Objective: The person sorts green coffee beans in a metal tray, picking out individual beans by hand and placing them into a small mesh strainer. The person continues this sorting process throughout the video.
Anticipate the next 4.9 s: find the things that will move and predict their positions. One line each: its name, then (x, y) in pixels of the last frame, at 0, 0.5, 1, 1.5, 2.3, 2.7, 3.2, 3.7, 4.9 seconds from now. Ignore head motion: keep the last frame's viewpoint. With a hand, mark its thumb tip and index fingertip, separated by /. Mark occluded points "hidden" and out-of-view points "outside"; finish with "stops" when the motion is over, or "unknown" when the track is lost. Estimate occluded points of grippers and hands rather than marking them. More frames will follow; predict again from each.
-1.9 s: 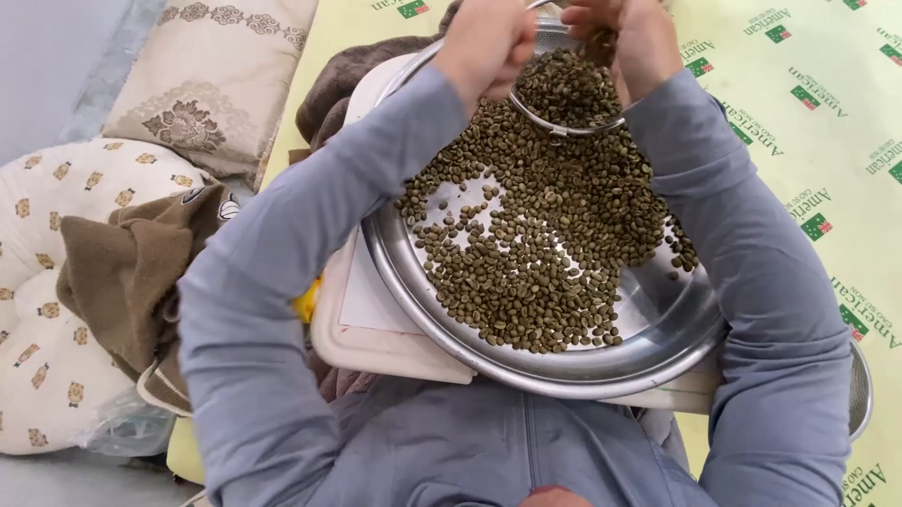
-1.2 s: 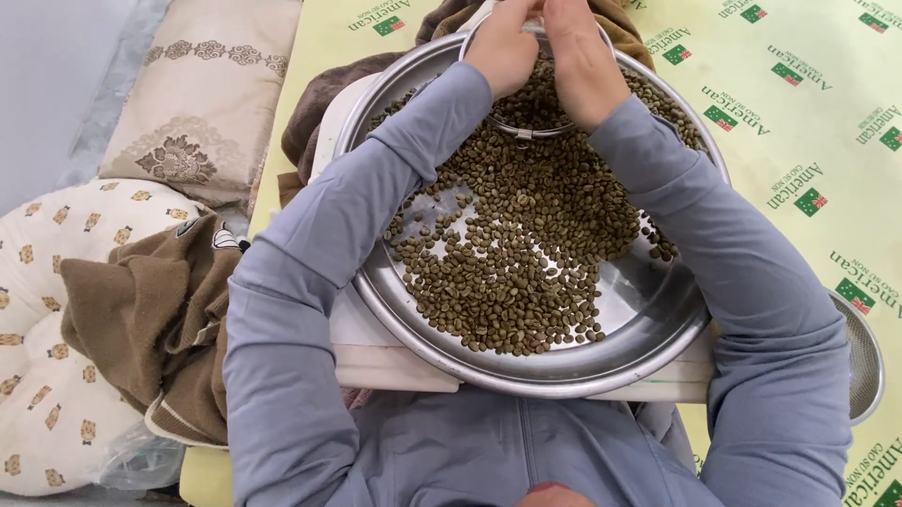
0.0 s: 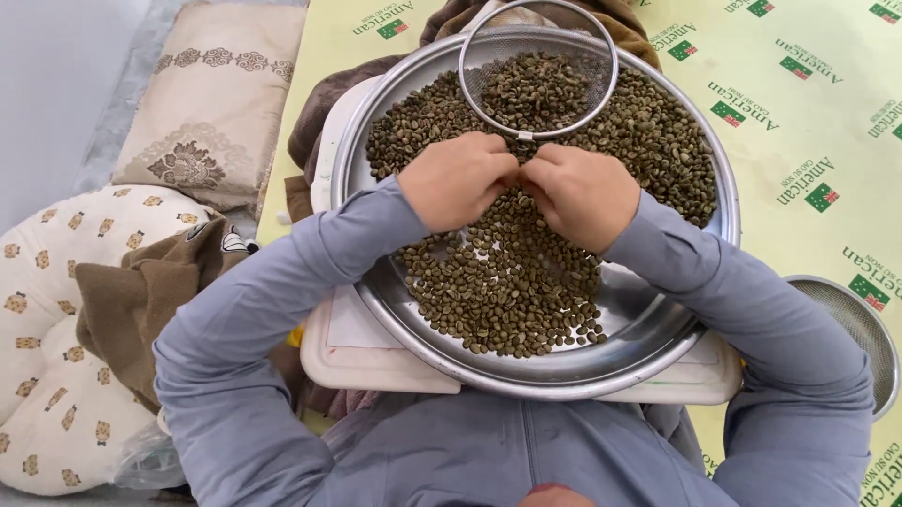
left hand: (498, 184)/(502, 182) (502, 181)/(500, 180) (519, 162)/(522, 157) (508, 172)/(517, 166) (492, 178)/(498, 192) (490, 179)/(499, 185) (503, 190)/(501, 186) (504, 184)/(502, 177) (494, 191)/(495, 185)
right hand: (528, 187)/(533, 183) (536, 187)/(538, 182) (542, 213)/(542, 206) (537, 214)/(538, 204) (544, 189)/(541, 185) (532, 190)/(537, 187) (537, 193)/(532, 188) (540, 178)/(531, 176) (520, 190)/(526, 181)

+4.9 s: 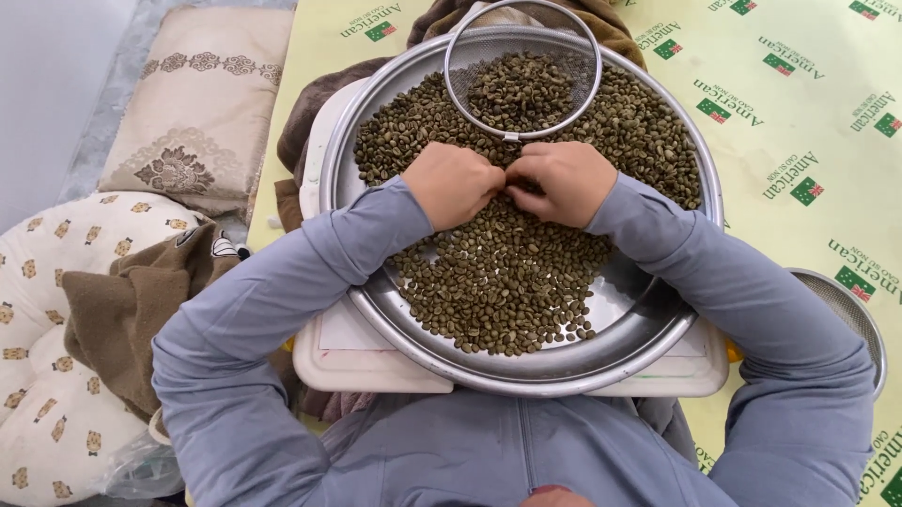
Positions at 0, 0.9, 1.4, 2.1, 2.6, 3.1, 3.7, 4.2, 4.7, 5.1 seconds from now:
left hand: (489, 189)/(490, 184) (493, 206)/(498, 211) (483, 191)/(479, 187) (495, 197)/(492, 189) (474, 149)/(479, 149) (487, 183)/(495, 187) (488, 181)/(484, 180) (480, 179)/(479, 178) (484, 175)/(487, 173) (482, 171)/(486, 168)
right hand: (515, 188)/(520, 180) (563, 127)/(573, 138) (537, 133)/(537, 138) (526, 196)/(518, 191) (547, 146)/(540, 149) (523, 181)/(519, 177) (518, 185)/(518, 182) (520, 169)/(521, 177) (518, 191)/(514, 185) (510, 194)/(516, 190)

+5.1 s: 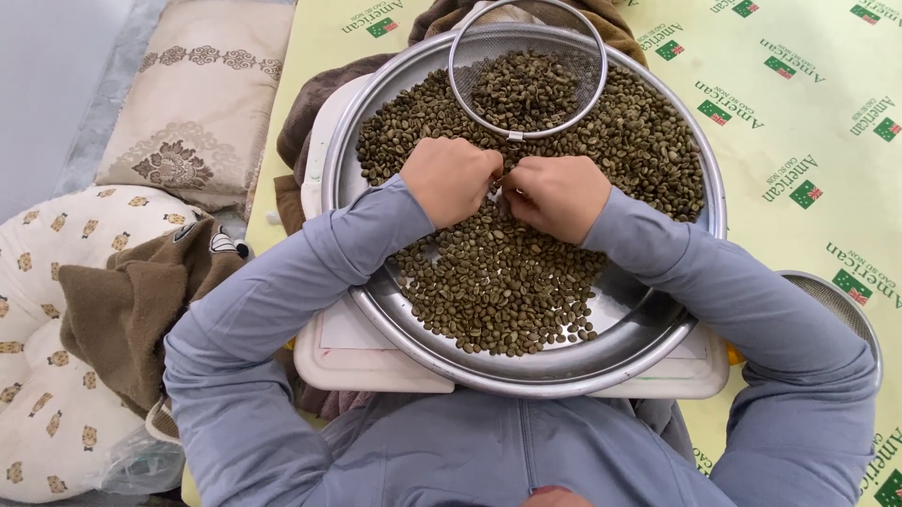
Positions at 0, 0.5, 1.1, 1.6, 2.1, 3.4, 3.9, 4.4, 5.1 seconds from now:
left hand: (484, 171)/(488, 168) (523, 311)/(492, 295) outside/(483, 445) outside/(485, 452) outside/(481, 453) outside/(485, 448) outside/(482, 449) outside/(491, 452) (512, 416)/(497, 401)
right hand: (512, 194)/(518, 190) (540, 170)/(531, 159) (545, 170)/(528, 186) (514, 189)/(501, 177) (513, 183)/(505, 182) (521, 200)/(509, 187) (533, 171)/(523, 173) (491, 173)/(476, 157) (496, 170)/(483, 155)

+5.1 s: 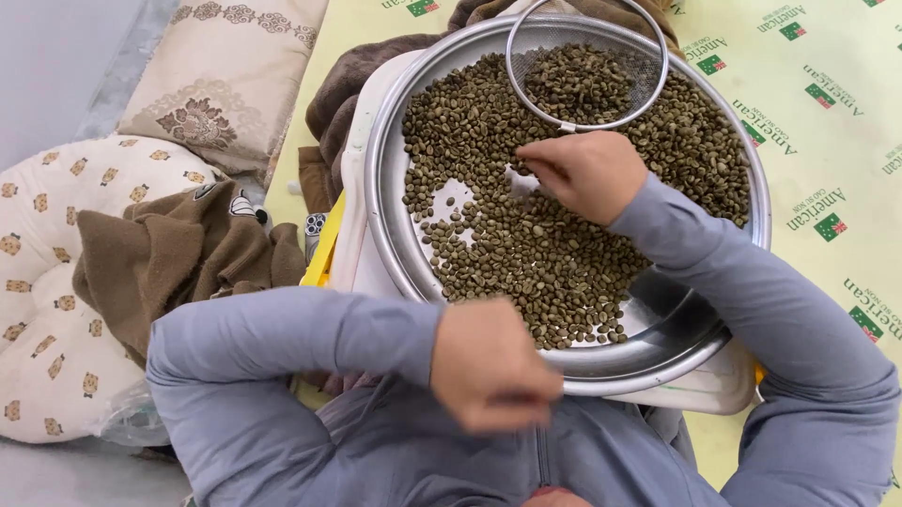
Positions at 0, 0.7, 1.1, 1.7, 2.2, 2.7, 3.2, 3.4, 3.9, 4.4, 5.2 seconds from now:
left hand: (537, 413)/(522, 397) (506, 166)/(501, 170) (508, 168)/(499, 166) (496, 131)/(504, 124) (508, 175)/(513, 176) (514, 158)/(512, 151) (516, 123)/(514, 131) (514, 136)/(526, 143) (513, 166)/(523, 169) (512, 185)/(513, 180) (526, 165)/(517, 167)
right hand: (534, 165)/(522, 149) (536, 171)/(528, 162) (534, 180)/(531, 174) (572, 147)/(567, 148) (546, 172)/(540, 184) (535, 184)/(530, 182) (544, 165)/(538, 178) (571, 138)/(585, 152) (544, 185)/(532, 177) (541, 180)/(540, 170) (536, 179)/(537, 167)

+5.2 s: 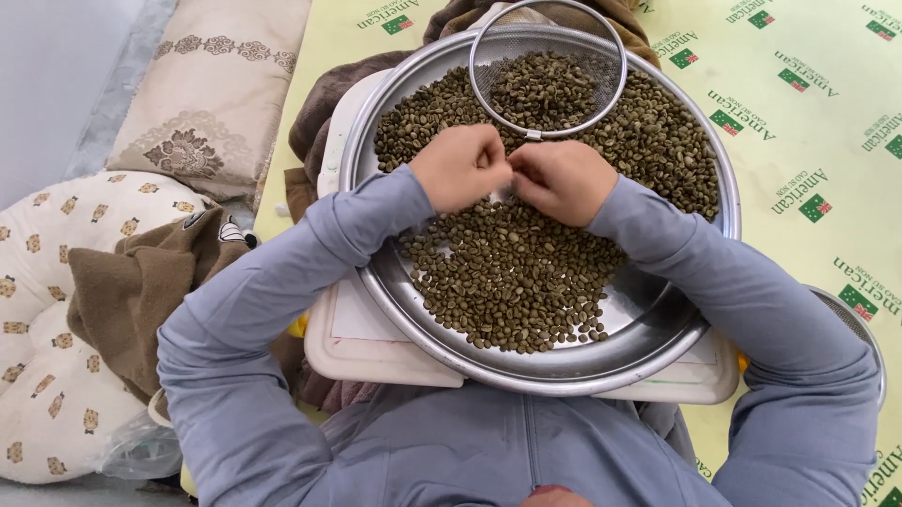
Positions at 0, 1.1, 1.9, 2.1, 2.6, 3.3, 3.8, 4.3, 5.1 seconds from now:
left hand: (500, 168)/(493, 170) (486, 151)/(505, 154) (496, 166)/(511, 154) (506, 155)/(520, 142) (473, 116)/(480, 124) (476, 159)/(485, 156) (487, 172)/(490, 171) (483, 174)/(485, 172) (467, 134)/(478, 149)
right hand: (512, 181)/(513, 169) (522, 177)/(525, 170) (524, 160)/(518, 165) (526, 150)/(520, 157) (539, 130)/(505, 137) (531, 190)/(528, 185) (523, 199)/(524, 194) (543, 158)/(543, 158) (525, 179)/(511, 167)

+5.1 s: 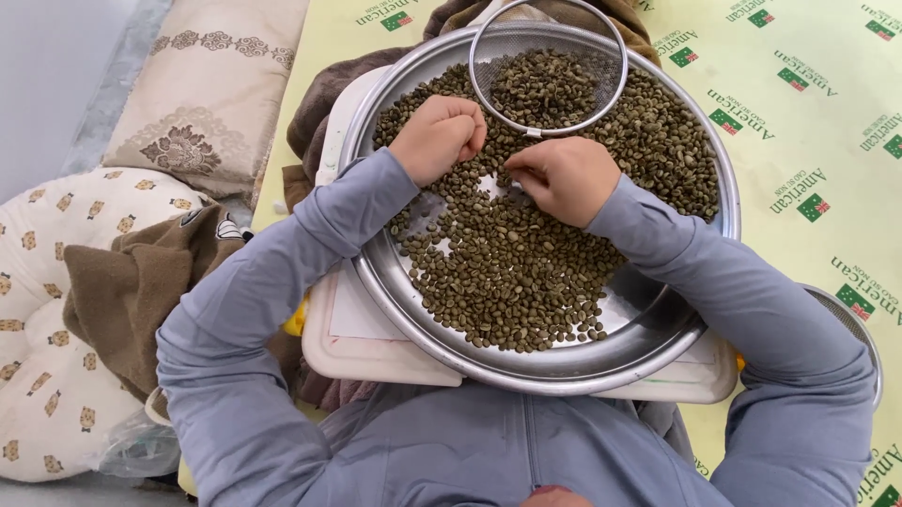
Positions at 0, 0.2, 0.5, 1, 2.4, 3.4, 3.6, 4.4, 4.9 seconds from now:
left hand: (467, 133)/(478, 148) (469, 132)/(489, 154) (469, 132)/(490, 154) (478, 142)/(492, 162) (486, 155)/(487, 158) (480, 174)/(483, 174) (482, 177)/(484, 176) (486, 159)/(484, 157) (480, 179)/(483, 181)
right hand: (525, 178)/(511, 166) (517, 176)/(505, 171) (512, 182)/(508, 175) (515, 177)/(517, 170) (534, 155)/(517, 155) (509, 185)/(516, 174) (512, 190)/(520, 179) (528, 169)/(515, 170) (510, 173)/(514, 172)

